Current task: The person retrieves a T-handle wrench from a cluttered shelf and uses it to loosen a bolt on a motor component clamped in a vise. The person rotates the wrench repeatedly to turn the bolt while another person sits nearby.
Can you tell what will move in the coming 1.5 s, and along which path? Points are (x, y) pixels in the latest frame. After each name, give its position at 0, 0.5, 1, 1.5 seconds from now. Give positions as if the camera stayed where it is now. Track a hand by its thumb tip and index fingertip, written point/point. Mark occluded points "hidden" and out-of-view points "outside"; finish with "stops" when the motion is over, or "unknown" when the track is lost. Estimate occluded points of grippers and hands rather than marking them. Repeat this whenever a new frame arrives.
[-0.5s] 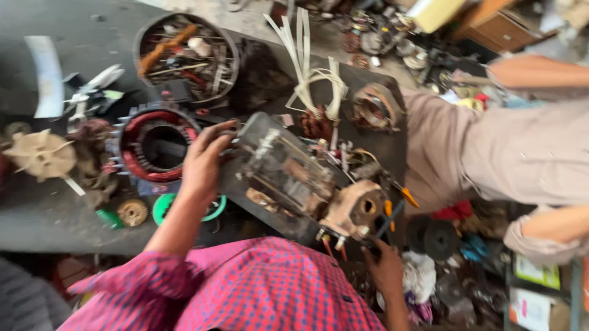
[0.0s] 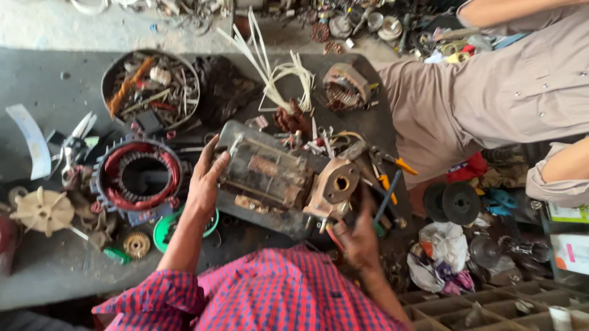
electric pump motor with rusty housing: (287, 179) (286, 176) (296, 161) (301, 162)
left hand: (227, 157)/(220, 137) (211, 148)/(215, 140) (209, 160)/(221, 152) (197, 176)/(193, 163)
right hand: (338, 222)/(364, 185) (316, 208)/(357, 169) (339, 183)/(367, 127) (384, 175)/(397, 142)

